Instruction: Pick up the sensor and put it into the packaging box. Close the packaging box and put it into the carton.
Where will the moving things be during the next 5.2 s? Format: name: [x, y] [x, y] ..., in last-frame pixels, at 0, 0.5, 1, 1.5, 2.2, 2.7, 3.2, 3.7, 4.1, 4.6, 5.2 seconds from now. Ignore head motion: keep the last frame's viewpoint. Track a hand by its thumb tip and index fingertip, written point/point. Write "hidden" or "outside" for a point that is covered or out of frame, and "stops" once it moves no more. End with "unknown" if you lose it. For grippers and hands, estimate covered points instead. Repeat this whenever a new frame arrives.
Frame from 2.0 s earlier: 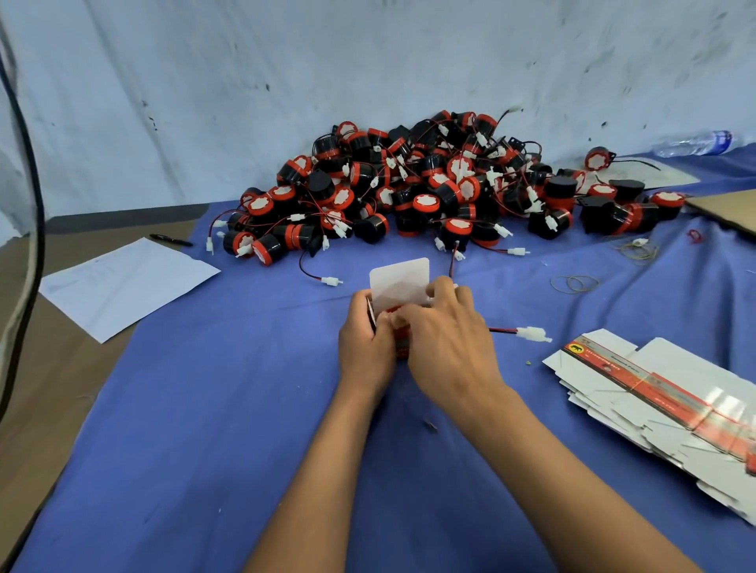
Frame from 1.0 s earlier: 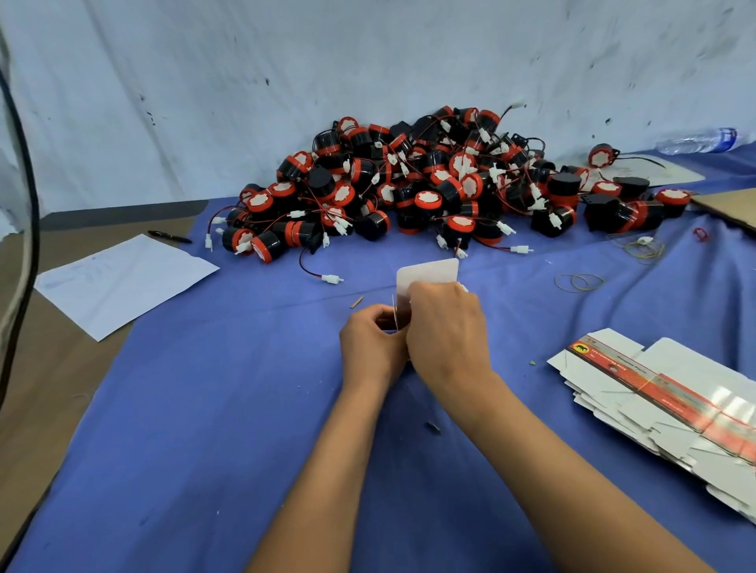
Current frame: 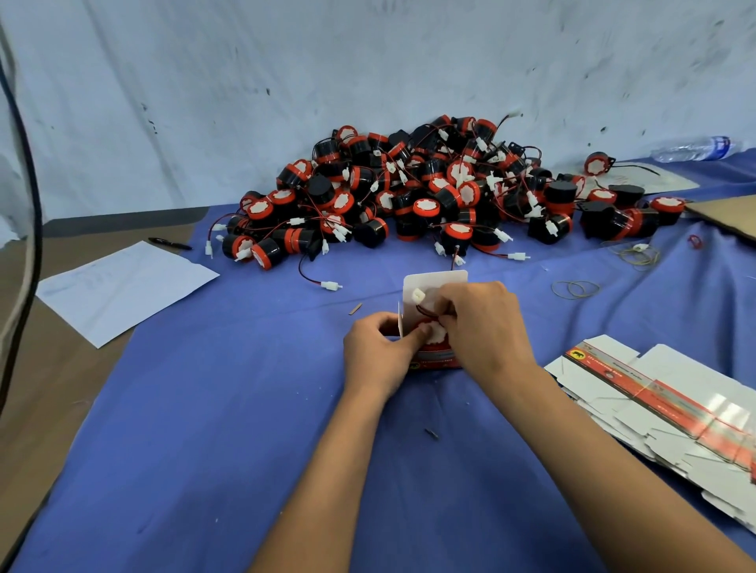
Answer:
red and white packaging box: [432, 331] [433, 300] [422, 327] [433, 331] [441, 333] [421, 346] [421, 342] [413, 342] [419, 342] [421, 338] [417, 331]
left hand: [429, 323]/[417, 327] [407, 335]/[413, 343] [420, 328]/[423, 335] [420, 328]/[431, 329] [424, 352]/[419, 324] [404, 337]/[409, 321] [419, 352]/[419, 327] [425, 361]/[407, 305] [424, 365]/[409, 306] [412, 343]/[414, 330] [411, 354]/[424, 335]
right hand: [455, 318]/[447, 321] [398, 313]/[405, 330] [422, 292]/[422, 324] [414, 322]/[410, 330] [489, 270]/[479, 274] [445, 332]/[424, 317] [422, 355]/[425, 332] [430, 334]/[412, 312] [436, 333]/[423, 313] [440, 333]/[444, 330] [452, 355]/[449, 351]

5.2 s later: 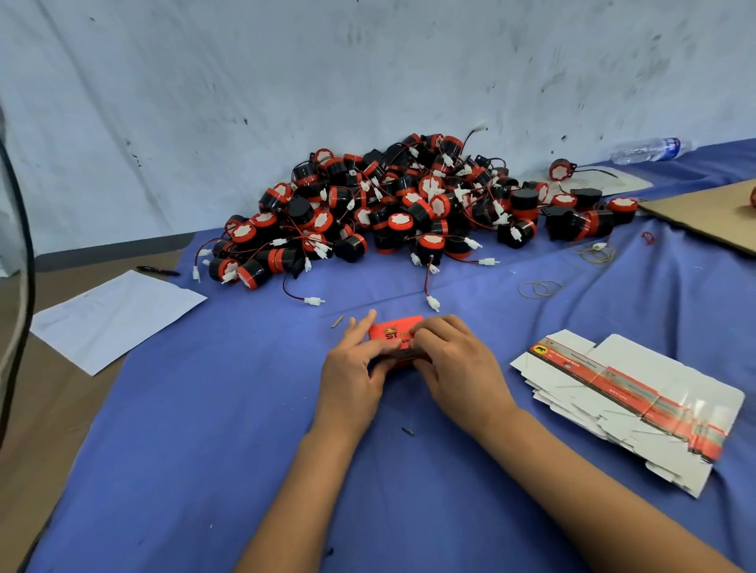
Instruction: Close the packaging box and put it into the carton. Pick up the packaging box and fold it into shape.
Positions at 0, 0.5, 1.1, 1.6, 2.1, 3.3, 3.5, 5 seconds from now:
red and white packaging box: [397, 338] [666, 290] outside outside hidden hidden hidden hidden
red and white packaging box: [576, 370] [576, 370] [576, 370] [599, 396] [487, 343] [378, 328] [375, 327] [368, 325]
left hand: [388, 359]/[399, 340] [695, 268]/[717, 253] outside [610, 373]/[542, 341] [495, 303]/[485, 314] [382, 340]/[395, 322] [369, 343]/[385, 326] [360, 303]/[380, 289]
right hand: [425, 357]/[421, 354] [695, 323]/[736, 272] outside [613, 425]/[627, 350] [486, 390]/[499, 309] [392, 313]/[398, 319] [393, 309]/[400, 322] [393, 325]/[362, 301]

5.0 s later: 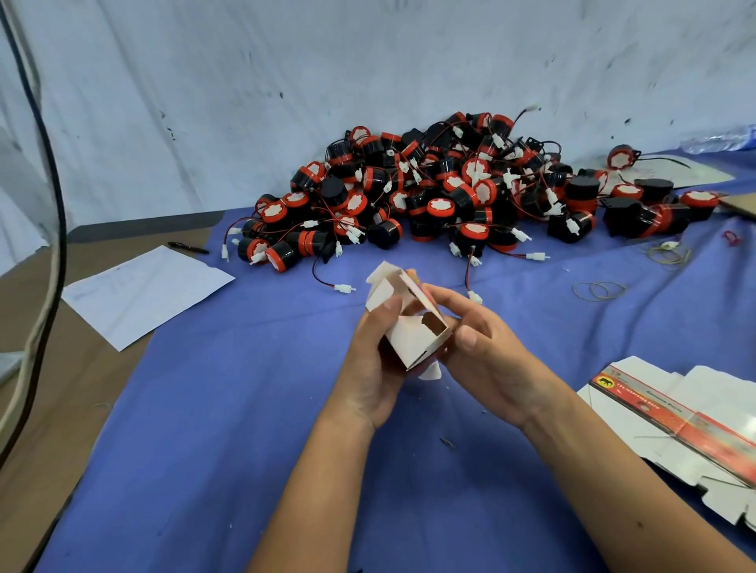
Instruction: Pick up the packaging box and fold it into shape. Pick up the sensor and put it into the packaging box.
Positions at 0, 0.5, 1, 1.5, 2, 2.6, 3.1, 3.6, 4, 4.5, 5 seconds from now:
red and white packaging box: [411, 321] [407, 322] [401, 315] [421, 328] [422, 323] [399, 323] [396, 320] [402, 327] [402, 325] [400, 336] [418, 333]
black and red round sensor: [471, 237] [471, 237] [471, 237] [471, 237] [471, 237] [472, 236] [469, 281] [457, 311] [363, 307] [407, 322] [415, 330]
left hand: [404, 297]/[423, 280] [363, 276]/[410, 280] [399, 306]/[399, 287] [381, 286]/[407, 274] [394, 294]/[407, 272] [363, 319]/[373, 323] [357, 316]/[366, 322] [362, 314]/[366, 329] [383, 336]/[385, 314] [385, 328]/[400, 326] [396, 329]/[402, 310]
right hand: [446, 326]/[403, 293] [406, 341]/[410, 304] [415, 318]/[398, 313] [419, 317]/[414, 305] [423, 322]/[414, 294] [461, 267]/[448, 273] [495, 320]/[498, 318] [436, 325]/[469, 305] [357, 335]/[362, 285] [425, 337]/[418, 318] [475, 323]/[478, 315]

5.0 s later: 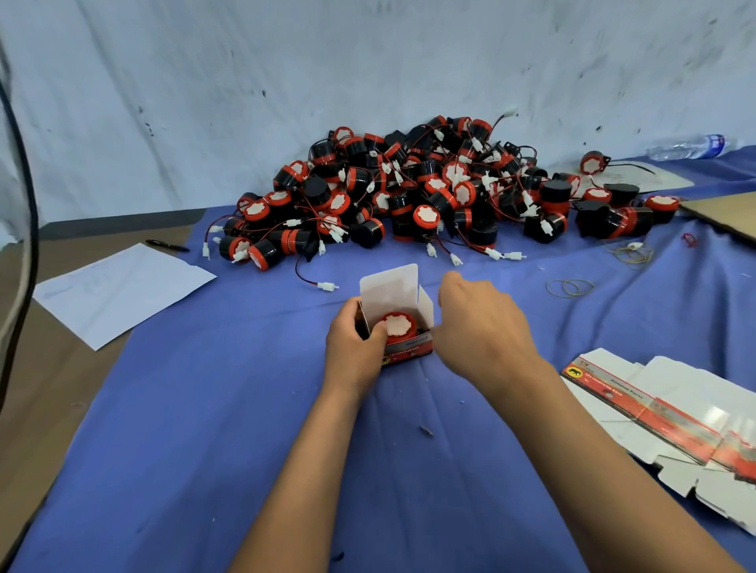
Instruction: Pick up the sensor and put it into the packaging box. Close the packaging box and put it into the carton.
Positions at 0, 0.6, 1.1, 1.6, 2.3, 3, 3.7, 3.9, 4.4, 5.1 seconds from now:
red and white packaging box: [398, 328] [395, 312] [400, 304] [402, 323] [404, 317] [420, 343] [403, 344] [402, 343] [396, 342] [405, 340]
black and red round sensor: [397, 327] hidden hidden hidden hidden [416, 342] hidden hidden hidden hidden
left hand: [378, 325]/[383, 307] [401, 319]/[392, 320] [389, 328]/[391, 328] [399, 329]/[397, 326] [411, 351]/[407, 324] [394, 330]/[403, 323] [408, 353]/[402, 327] [404, 353]/[403, 324] [407, 364]/[394, 307] [408, 367]/[397, 301]
right hand: [453, 318]/[455, 311] [411, 319]/[405, 324] [387, 297]/[390, 330] [371, 281]/[391, 330] [391, 324]/[393, 338] [436, 318]/[424, 308] [406, 359]/[409, 338] [406, 359]/[407, 338] [417, 337]/[392, 314] [420, 334]/[420, 329]

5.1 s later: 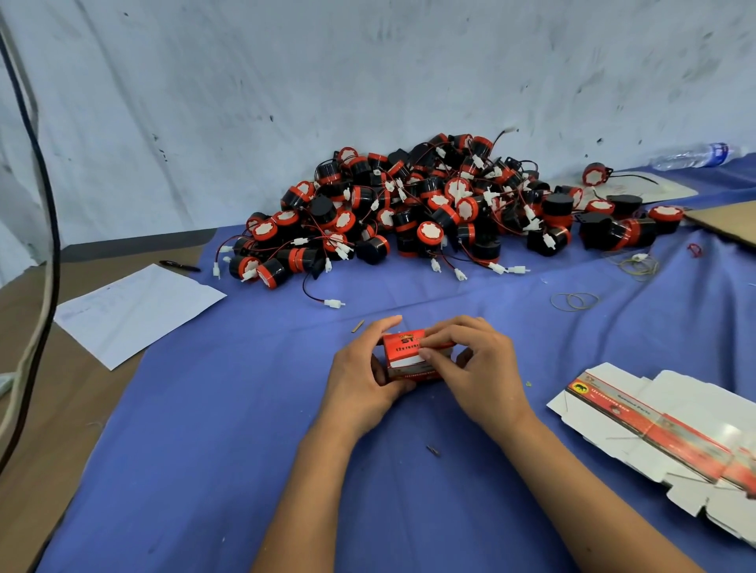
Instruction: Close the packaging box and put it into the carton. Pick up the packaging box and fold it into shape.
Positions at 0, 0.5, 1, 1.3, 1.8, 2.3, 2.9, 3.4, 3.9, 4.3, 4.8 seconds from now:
red and white packaging box: [411, 356] [419, 356] [419, 354] [417, 353] [415, 345] [408, 347] hidden outside hidden hidden hidden
red and white packaging box: [618, 410] [618, 410] [618, 410] [618, 410] [618, 410] [618, 410] [618, 410] [634, 435] [474, 330] [411, 332] [381, 347]
left hand: [413, 383]/[402, 318] [410, 383]/[402, 325] [407, 358]/[407, 340] [405, 360]/[408, 355] [397, 361]/[396, 358] [421, 359]/[421, 341] unknown
right hand: [425, 351]/[424, 345] [437, 345]/[435, 338] [435, 352]/[434, 346] [434, 369]/[439, 356] [435, 371]/[412, 348] [445, 375]/[430, 346] unknown

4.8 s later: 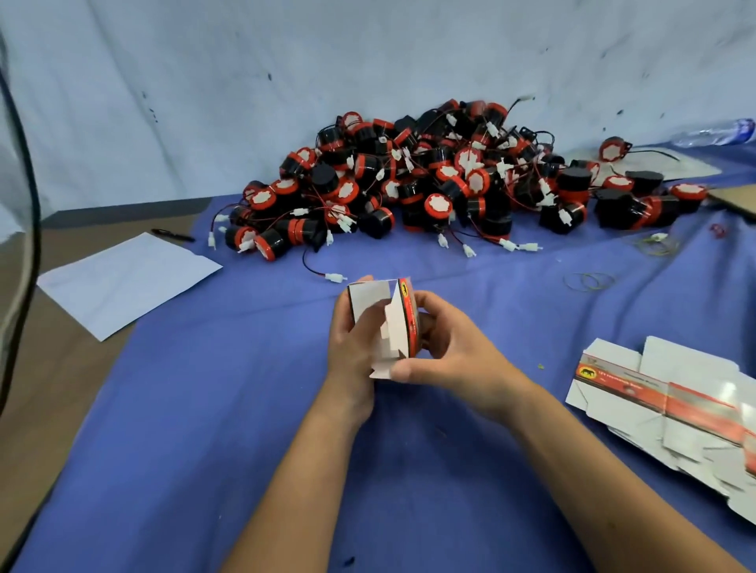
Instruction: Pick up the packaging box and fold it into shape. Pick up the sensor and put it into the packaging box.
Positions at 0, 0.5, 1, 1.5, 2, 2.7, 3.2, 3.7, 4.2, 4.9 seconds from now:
red and white packaging box: [387, 324] [390, 317] [392, 311] [384, 317] [394, 321] [411, 317] [414, 313] [403, 321] [412, 324] [417, 307]
left hand: [393, 300]/[383, 284] [355, 275]/[381, 280] [361, 280]/[382, 278] [372, 285]/[382, 275] [376, 290]/[386, 283] [376, 285]/[400, 268] [391, 293]/[418, 277] [362, 284]/[392, 269] [374, 277]/[407, 266] [367, 287]/[384, 283]
right hand: [390, 365]/[388, 308] [390, 343]/[400, 303] [384, 346]/[404, 310] [389, 345]/[389, 303] [375, 336]/[382, 306] [411, 312]/[394, 295] [410, 338]/[396, 317] [409, 325]/[399, 305] [410, 332]/[392, 310] [411, 345]/[411, 338]

